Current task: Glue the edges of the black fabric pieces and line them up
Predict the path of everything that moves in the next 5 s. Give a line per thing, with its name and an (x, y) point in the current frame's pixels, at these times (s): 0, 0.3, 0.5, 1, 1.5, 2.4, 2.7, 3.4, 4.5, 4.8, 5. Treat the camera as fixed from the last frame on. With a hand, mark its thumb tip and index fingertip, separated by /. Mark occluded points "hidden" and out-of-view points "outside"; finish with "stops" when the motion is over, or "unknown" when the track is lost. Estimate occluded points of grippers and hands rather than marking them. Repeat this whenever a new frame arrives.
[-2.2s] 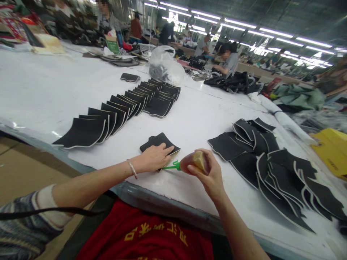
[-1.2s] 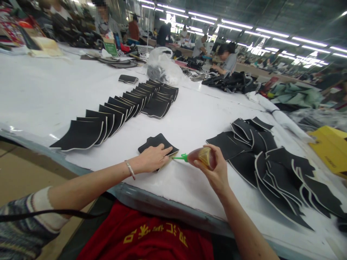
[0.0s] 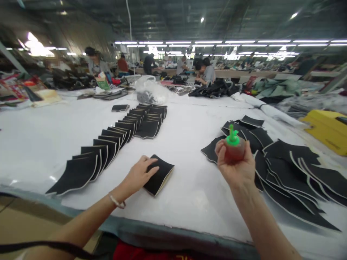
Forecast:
glue squeeze bottle with green nozzle: (234, 149) (278, 144) (285, 146) (313, 152) (323, 154) (217, 147) (215, 148) (209, 152) (184, 160) (185, 163) (189, 159)
black fabric piece: (158, 174) (153, 175) (146, 142) (146, 130) (144, 135) stops
black fabric piece: (211, 151) (211, 151) (211, 151) (211, 151) (221, 152) (153, 171) (152, 170) (151, 167) stops
left hand: (155, 166)/(154, 160) (149, 167)/(143, 166) (142, 146)/(138, 146) (145, 139)/(143, 142) (230, 166)/(225, 149) (158, 181)/(158, 170) (160, 180)/(157, 172) (159, 171)/(158, 172) (161, 173)/(164, 165) (161, 174)/(165, 168) (159, 176)/(165, 170)
right hand: (246, 139)/(227, 138) (298, 136)/(273, 129) (307, 144)/(285, 133) (340, 152)/(302, 133) outside/(317, 136) (226, 141)/(219, 141) (221, 142)/(216, 142) (211, 148)/(210, 144) (176, 166)/(183, 151) (177, 167)/(185, 153) (180, 162)/(189, 151)

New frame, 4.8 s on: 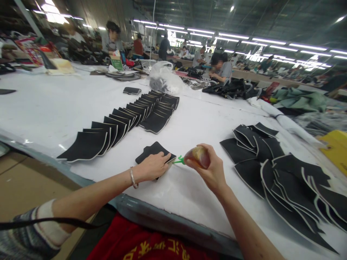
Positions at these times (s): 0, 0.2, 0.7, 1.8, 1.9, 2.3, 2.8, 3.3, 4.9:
glue squeeze bottle with green nozzle: (197, 157) (201, 154) (197, 159) (188, 172) (192, 168) (194, 163) (204, 160) (268, 150) outside
black fabric piece: (155, 155) (155, 155) (156, 156) (155, 156) (156, 155) (156, 156) (156, 157) (160, 165) hidden
left hand: (167, 164)/(171, 159) (166, 165)/(171, 160) (165, 164)/(170, 158) (164, 164)/(169, 160) (165, 164)/(169, 160) (164, 164)/(170, 156) (166, 163)/(172, 156) (151, 157)/(147, 153) unknown
right hand: (188, 159)/(197, 147) (192, 156)/(202, 146) (190, 160)/(199, 151) (184, 173)/(191, 160) (186, 170)/(194, 157) (188, 166)/(196, 153) (205, 154)/(203, 152) (289, 145)/(265, 137) outside

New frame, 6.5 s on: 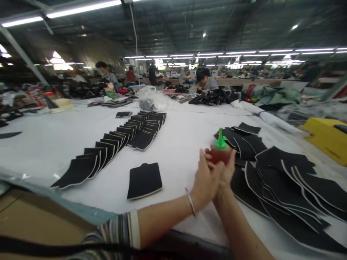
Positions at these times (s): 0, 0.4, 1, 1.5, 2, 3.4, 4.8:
glue squeeze bottle with green nozzle: (219, 152) (237, 150) (220, 150) (213, 150) (186, 159) (169, 157) (169, 162)
black fabric piece: (145, 181) (145, 179) (145, 169) (146, 167) (143, 167) (136, 166) (135, 168)
left hand: (217, 163)/(202, 148) (172, 198)/(176, 185) (147, 184)/(146, 179) (149, 179)/(146, 177) (147, 171)/(154, 166) stops

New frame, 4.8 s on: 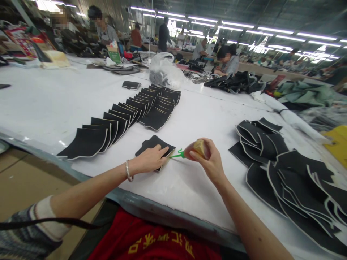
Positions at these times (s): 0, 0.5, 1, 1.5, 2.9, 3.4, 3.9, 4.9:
glue squeeze bottle with green nozzle: (196, 150) (192, 159) (194, 157) (196, 152) outside outside outside (283, 155)
black fabric piece: (156, 149) (156, 149) (156, 149) (156, 149) (151, 121) stops
black fabric piece: (240, 152) (240, 152) (240, 152) (240, 152) (240, 152) (243, 157) (251, 164) (183, 161)
left hand: (164, 156)/(168, 148) (165, 157)/(168, 147) (165, 157)/(168, 147) (165, 157)/(168, 148) (149, 128)/(147, 134) (245, 154)/(236, 149) (255, 160)/(252, 156) (173, 175)/(180, 170)
right hand: (190, 154)/(197, 143) (187, 160)/(192, 147) (189, 161)/(195, 148) (191, 157)/(198, 145) outside outside outside (310, 155)/(279, 147)

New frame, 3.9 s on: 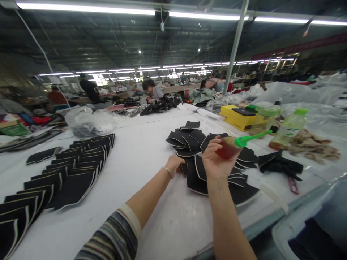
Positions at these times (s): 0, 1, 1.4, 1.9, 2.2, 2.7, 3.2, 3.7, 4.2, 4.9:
glue squeeze bottle with green nozzle: (227, 148) (183, 154) (181, 154) (173, 159) (147, 178) (126, 191) (128, 187) (132, 185) (134, 190) (130, 205)
black fabric piece: (183, 168) (118, 216) (117, 217) (114, 207) (97, 218) (89, 223) (88, 222) (87, 223) (86, 224) (84, 228)
left hand: (184, 162)/(180, 161) (105, 249)/(120, 228) (104, 248)/(119, 230) (112, 216)/(122, 205) (108, 216)/(117, 199) (109, 216)/(117, 200) (112, 217)/(117, 201) (111, 220)/(116, 202) (108, 227)/(115, 227) (106, 232)/(115, 228)
right hand: (242, 145)/(222, 136) (192, 145)/(178, 149) (189, 146)/(175, 149) (179, 150)/(171, 151) (143, 179)/(149, 166) (116, 201)/(125, 178) (119, 196)/(128, 176) (123, 194)/(133, 175) (125, 196)/(134, 179) (121, 210)/(130, 190)

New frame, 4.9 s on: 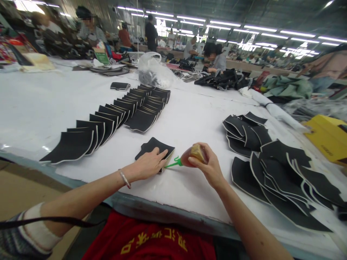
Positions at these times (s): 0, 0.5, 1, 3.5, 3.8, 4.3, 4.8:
glue squeeze bottle with green nozzle: (194, 157) (194, 154) (197, 150) (339, 177) outside outside (267, 148)
black fabric piece: (155, 151) (156, 150) (156, 149) (142, 123) (151, 121) stops
black fabric piece: (238, 147) (238, 147) (238, 147) (238, 147) (238, 147) (228, 146) (170, 157)
left hand: (163, 162)/(165, 163) (163, 162)/(164, 163) (159, 163)/(159, 164) (136, 130)/(135, 136) (218, 146)/(208, 142) (223, 146)/(221, 140) (170, 162)/(169, 150)
right hand: (189, 157)/(194, 146) (191, 157)/(195, 146) (193, 152)/(198, 142) outside/(340, 170) outside outside (291, 147)/(269, 139)

